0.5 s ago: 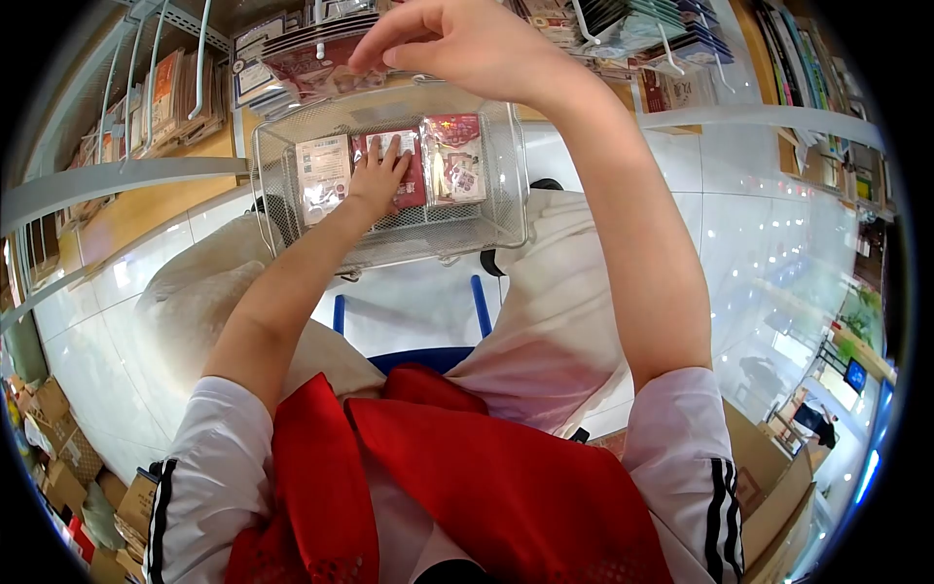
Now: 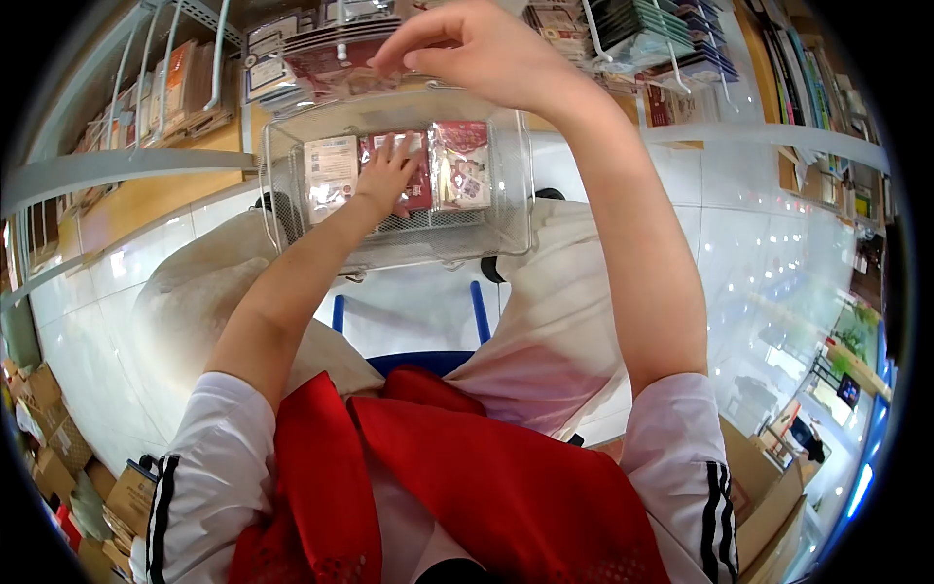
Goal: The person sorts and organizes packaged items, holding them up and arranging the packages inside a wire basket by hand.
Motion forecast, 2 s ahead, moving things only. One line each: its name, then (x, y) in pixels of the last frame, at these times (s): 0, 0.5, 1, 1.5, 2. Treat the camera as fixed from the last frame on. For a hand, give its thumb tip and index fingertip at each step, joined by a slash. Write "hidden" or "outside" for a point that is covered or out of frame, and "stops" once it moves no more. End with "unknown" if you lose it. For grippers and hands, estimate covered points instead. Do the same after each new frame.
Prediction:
red charm packets with tassel picture: (344, 70) (342, 70) (348, 72) (357, 65) (351, 108)
left hand: (401, 216)/(419, 152) (331, 146)/(338, 116) (297, 63)/(299, 44) (298, 61)/(301, 49) (273, 37)/(285, 44)
right hand: (407, 61)/(382, 61) (399, 44)/(384, 25) (408, 63)/(390, 22) (405, 58)/(395, 32) (382, 27)/(381, 48)

